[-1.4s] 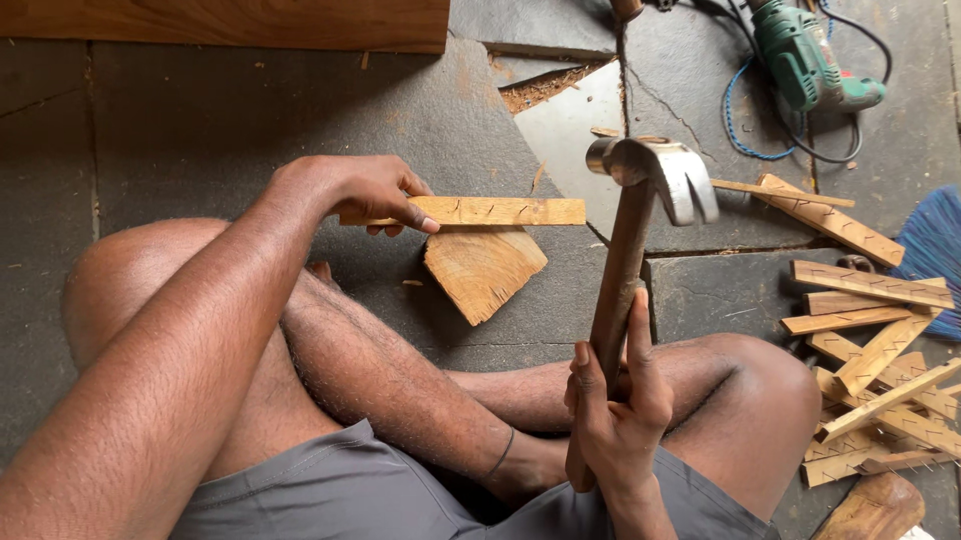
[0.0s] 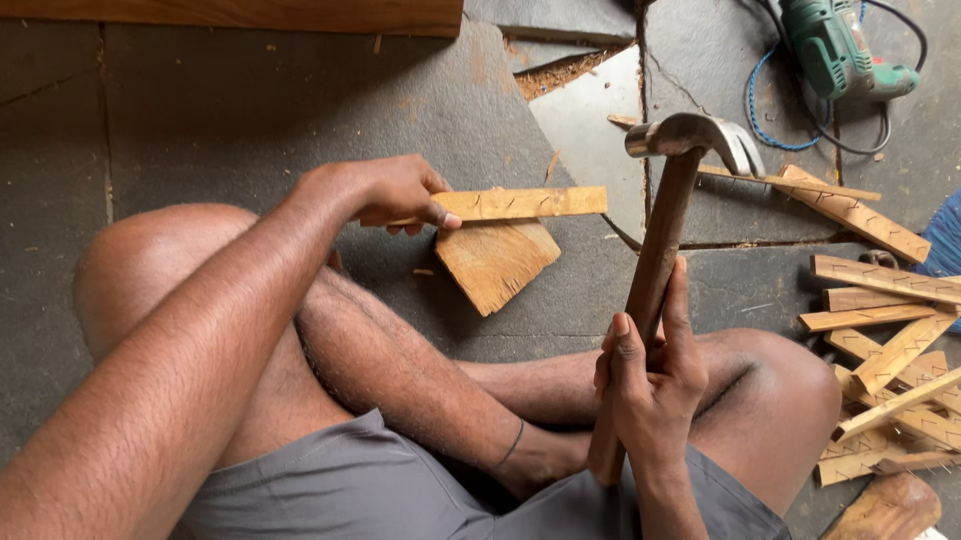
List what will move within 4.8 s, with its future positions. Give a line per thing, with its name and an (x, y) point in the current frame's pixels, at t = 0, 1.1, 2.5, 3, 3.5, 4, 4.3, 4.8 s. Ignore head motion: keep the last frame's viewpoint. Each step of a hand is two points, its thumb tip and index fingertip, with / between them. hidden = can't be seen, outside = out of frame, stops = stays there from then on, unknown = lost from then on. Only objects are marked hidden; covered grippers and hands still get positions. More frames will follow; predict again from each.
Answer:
claw hammer with wooden handle: (653, 270) (592, 295) (603, 298) (590, 299) (610, 285) (580, 302) (595, 287) (596, 282)
light wooden strip with nails: (485, 206) (488, 206) (508, 204) (518, 206) (521, 202) (516, 207) (512, 203) (514, 195)
left hand: (456, 228)/(452, 220) (462, 228)/(456, 215) (475, 225)/(465, 212) (488, 226)/(477, 208) (487, 223)/(471, 216) (486, 224)/(476, 217) (485, 218)/(470, 212) (486, 216)/(478, 206)
right hand: (620, 324)/(684, 266) (577, 343)/(612, 275) (579, 346)/(628, 286) (578, 354)/(615, 281) (594, 340)/(631, 270) (571, 350)/(597, 283) (580, 341)/(619, 278) (580, 334)/(619, 274)

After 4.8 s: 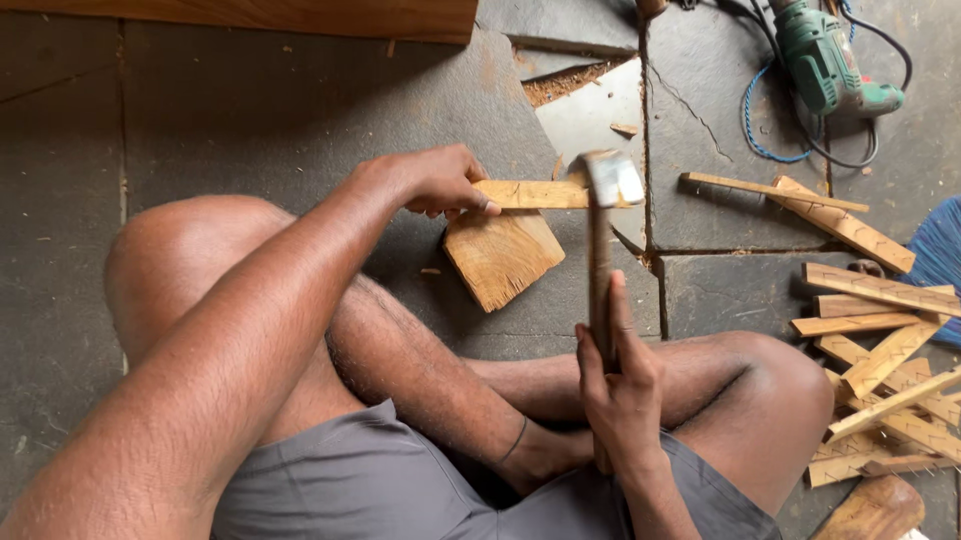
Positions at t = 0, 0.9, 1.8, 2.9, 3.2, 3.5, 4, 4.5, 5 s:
claw hammer with wooden handle: (601, 280) (595, 283) (623, 288) (640, 266) (632, 277) (604, 285) (609, 281) (618, 285) (622, 283)
light wooden strip with nails: (520, 195) (523, 196) (524, 191) (550, 201) (551, 199) (551, 201) (553, 198) (554, 198) (552, 207)
left hand: (492, 215)/(483, 206) (494, 213)/(488, 201) (495, 212)/(492, 183) (508, 222)/(523, 181) (513, 219)/(525, 181) (515, 220)/(526, 189) (516, 220)/(520, 187) (519, 220)/(524, 187) (515, 228)/(526, 187)
right hand: (584, 331)/(623, 272) (578, 329)/(618, 266) (599, 330)/(647, 273) (616, 336)/(671, 266) (611, 329)/(660, 252) (592, 322)/(620, 245) (600, 318)/(619, 235) (603, 319)/(635, 242) (613, 319)/(633, 248)

